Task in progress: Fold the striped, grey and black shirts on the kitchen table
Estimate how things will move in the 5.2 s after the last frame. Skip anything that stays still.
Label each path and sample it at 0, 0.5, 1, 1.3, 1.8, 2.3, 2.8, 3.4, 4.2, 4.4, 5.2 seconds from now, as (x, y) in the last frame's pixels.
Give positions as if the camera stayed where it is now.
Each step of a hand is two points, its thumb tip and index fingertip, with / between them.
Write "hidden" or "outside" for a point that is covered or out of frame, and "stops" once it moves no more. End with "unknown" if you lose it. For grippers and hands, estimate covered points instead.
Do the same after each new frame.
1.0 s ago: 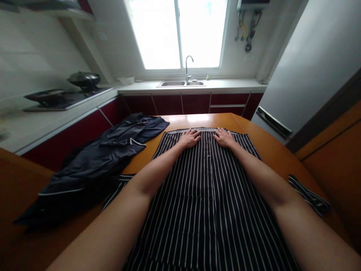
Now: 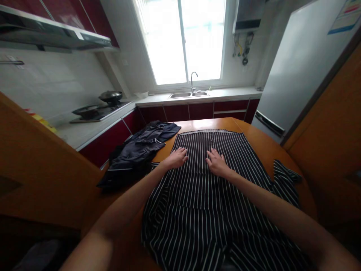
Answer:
black shirt with white stripes: (213, 191) (214, 184) (211, 183) (213, 183) (214, 190) (215, 190) (216, 194) (215, 188) (210, 185) (213, 187) (218, 189)
left hand: (188, 157)/(188, 151) (193, 186)/(190, 173) (187, 181)/(182, 170) (205, 211)/(208, 191) outside outside outside/(229, 270) (224, 247)/(231, 220) (219, 231)/(223, 209) (219, 233)/(223, 210) (221, 237)/(222, 211)
right hand: (207, 158)/(206, 152) (201, 175)/(204, 164) (199, 177)/(200, 166) (202, 174)/(202, 165) (241, 255)/(229, 249) outside outside/(252, 270) (233, 246)/(227, 219) stops

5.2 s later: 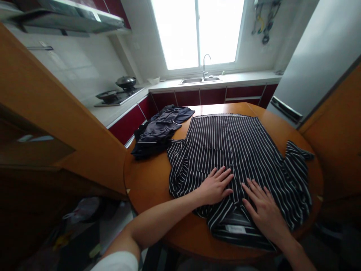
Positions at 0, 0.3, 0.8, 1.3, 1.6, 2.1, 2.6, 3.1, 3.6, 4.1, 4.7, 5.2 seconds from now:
left hand: (233, 192)/(234, 175) (230, 202)/(232, 182) (204, 226)/(211, 223) (204, 217)/(206, 215) (200, 212)/(203, 216) (203, 190)/(207, 176) (204, 187)/(213, 174) (193, 153)/(195, 148) (189, 152)/(189, 147) (191, 152)/(189, 145) stops

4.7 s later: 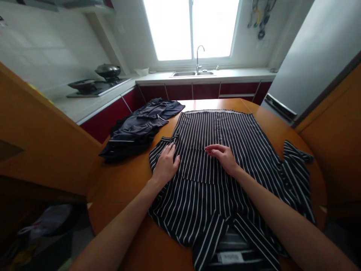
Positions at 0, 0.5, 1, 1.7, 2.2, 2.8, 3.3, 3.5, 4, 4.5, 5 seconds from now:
left hand: (178, 155)/(176, 145) (177, 154)/(176, 144) (177, 155)/(177, 145) (177, 155)/(177, 145) (178, 156)/(179, 146) (200, 168)/(205, 151) (202, 180)/(212, 171) (170, 147)/(173, 145) (169, 152)/(169, 151) (155, 207)/(166, 191) (156, 175)/(160, 173)
right hand: (212, 151)/(207, 149) (214, 150)/(209, 147) (214, 148)/(210, 146) (215, 148)/(211, 145) (216, 148)/(211, 145) (217, 145)/(211, 136) (211, 154)/(206, 148) (215, 150)/(209, 144) (215, 149)/(211, 144) (215, 150)/(212, 144) (221, 152)/(216, 152)

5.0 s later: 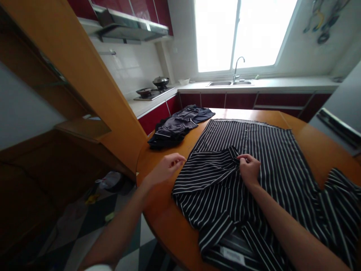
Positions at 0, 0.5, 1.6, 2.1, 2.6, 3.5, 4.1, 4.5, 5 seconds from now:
left hand: (183, 163)/(186, 163) (202, 147)/(205, 148) (196, 147)/(199, 148) (195, 147)/(198, 148) (196, 145)/(199, 146) (197, 153)/(197, 156) (197, 151)/(199, 147) (205, 165)/(209, 154) (191, 194)/(204, 178)
right hand: (242, 160)/(237, 159) (241, 160)/(235, 159) (241, 160)/(235, 159) (242, 159)/(236, 160) (237, 157)/(236, 159) (241, 153)/(242, 153) (240, 157)/(237, 154) (220, 167)/(221, 157) (223, 164)/(223, 156)

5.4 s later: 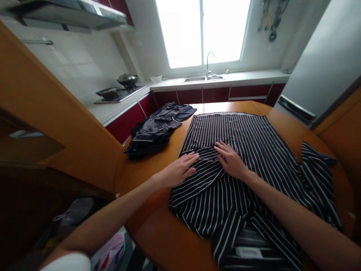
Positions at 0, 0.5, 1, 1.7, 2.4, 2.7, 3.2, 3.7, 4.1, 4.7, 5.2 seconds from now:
left hand: (196, 170)/(202, 158) (203, 158)/(202, 147) (204, 158)/(205, 149) unknown
right hand: (219, 156)/(213, 147) (218, 156)/(221, 147) (221, 152)/(221, 143) (221, 154)/(222, 146) (221, 151)/(222, 141) (214, 160)/(213, 150) (223, 150)/(227, 143) (217, 157)/(219, 148) (222, 151)/(225, 142) (218, 156)/(219, 147) (222, 156)/(219, 148)

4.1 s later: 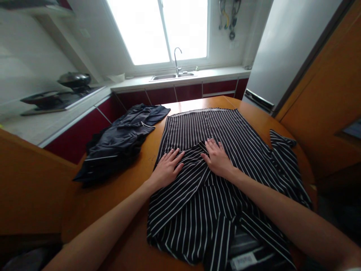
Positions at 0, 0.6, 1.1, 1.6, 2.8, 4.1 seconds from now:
left hand: (183, 164)/(184, 153) (186, 168)/(187, 154) (199, 210)/(210, 182) (202, 218)/(215, 191) (201, 203)/(214, 190) (202, 204)/(215, 191)
right hand: (201, 153)/(204, 142) (199, 159)/(199, 149) (203, 158)/(199, 149) (202, 156)/(199, 147) (264, 130)/(269, 131) (272, 141)/(274, 143)

